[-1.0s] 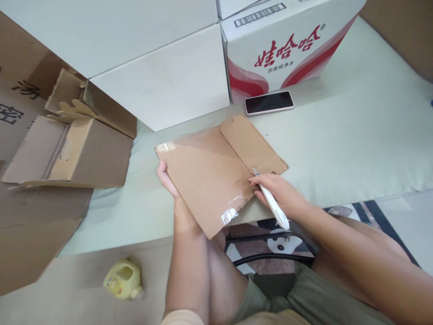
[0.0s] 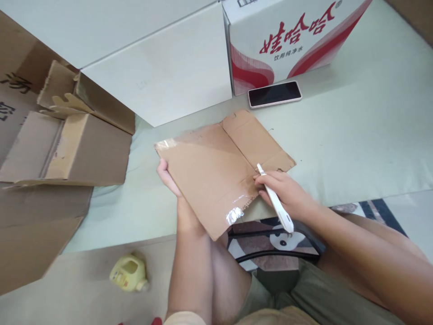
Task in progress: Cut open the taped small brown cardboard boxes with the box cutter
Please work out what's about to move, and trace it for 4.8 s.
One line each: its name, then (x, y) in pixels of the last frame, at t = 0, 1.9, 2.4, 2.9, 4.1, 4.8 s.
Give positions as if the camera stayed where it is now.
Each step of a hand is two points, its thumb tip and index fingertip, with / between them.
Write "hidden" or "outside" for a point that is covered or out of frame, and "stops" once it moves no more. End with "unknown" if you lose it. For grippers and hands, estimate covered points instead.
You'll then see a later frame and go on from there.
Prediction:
white box cutter: (277, 205) (277, 203) (276, 203) (278, 204) (288, 204) (289, 202)
right hand: (261, 190)/(256, 189) (260, 190)/(257, 189) (260, 190)/(256, 189) (260, 189)/(257, 189) (264, 187)/(257, 183) (265, 181)/(256, 181)

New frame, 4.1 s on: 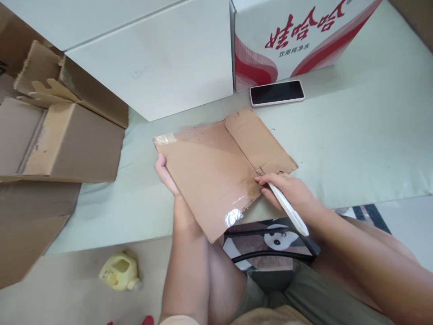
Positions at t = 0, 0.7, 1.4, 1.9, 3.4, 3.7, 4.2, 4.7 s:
white box cutter: (288, 207) (289, 204) (283, 204) (282, 204) (282, 205) (284, 206) (280, 201) (283, 211)
flattened brown cardboard box: (222, 170) (222, 169) (222, 170) (222, 170) (221, 170) (219, 172) (229, 147) (229, 150)
left hand: (162, 151)/(182, 144) (161, 152)/(180, 141) (160, 151)/(180, 138) (160, 152)/(180, 137) (158, 152)/(178, 141) (156, 156)/(181, 148) (176, 155)/(188, 136) (155, 160)/(193, 135)
right hand: (263, 189)/(257, 185) (265, 182)/(256, 182) (264, 187)/(257, 185) (264, 187)/(257, 184) (264, 188)/(257, 186) (265, 188)/(259, 185) (264, 194)/(263, 186) (258, 224)/(260, 195)

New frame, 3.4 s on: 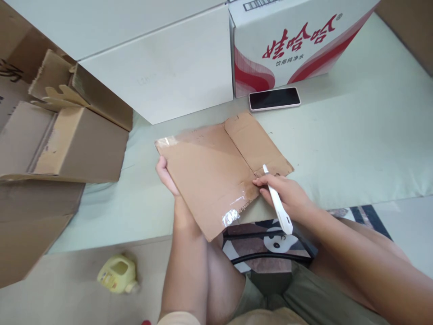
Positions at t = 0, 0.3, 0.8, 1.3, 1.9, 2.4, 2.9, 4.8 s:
white box cutter: (279, 206) (281, 207) (277, 202) (279, 211) (286, 215) (275, 199) (280, 194) (292, 234)
flattened brown cardboard box: (221, 172) (219, 173) (228, 149) (228, 152) (232, 146) (244, 138) (250, 137) (199, 227)
left hand: (161, 154)/(181, 143) (159, 157)/(182, 150) (179, 156)/(189, 139) (158, 161)/(194, 138) (182, 162)/(191, 154) (208, 164)/(197, 148) (227, 172)/(212, 147) unknown
right hand: (261, 189)/(255, 187) (262, 189)/(257, 186) (261, 195)/(261, 187) (256, 223)/(258, 196) (258, 224)/(259, 195) (255, 192)/(256, 182) (262, 186)/(264, 175) (261, 230)/(254, 213)

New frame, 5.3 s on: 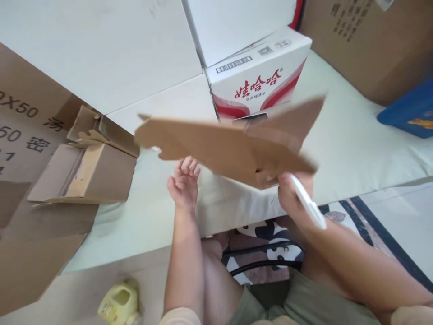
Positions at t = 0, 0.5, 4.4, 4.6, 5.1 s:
white box cutter: (306, 201) (299, 164) (164, 142) (95, 197) (150, 202)
flattened brown cardboard box: (233, 146) (243, 156) hidden hidden (292, 81)
small brown box with tabbed flaps: (91, 174) (91, 174) (91, 174) (91, 174) (148, 183)
right hand: (278, 174)/(270, 176) (273, 156)/(273, 159) (152, 146)/(148, 141) (83, 208)/(72, 199) (135, 193)/(142, 192)

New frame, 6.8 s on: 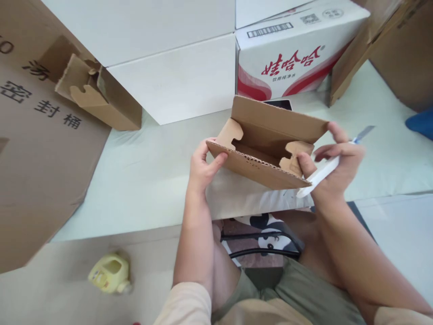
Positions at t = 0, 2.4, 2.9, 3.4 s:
white box cutter: (325, 171) (378, 196) (391, 195) (361, 200)
right hand: (293, 158)/(326, 155) (322, 178)/(314, 177) (331, 167)/(317, 176) (297, 172)/(295, 179)

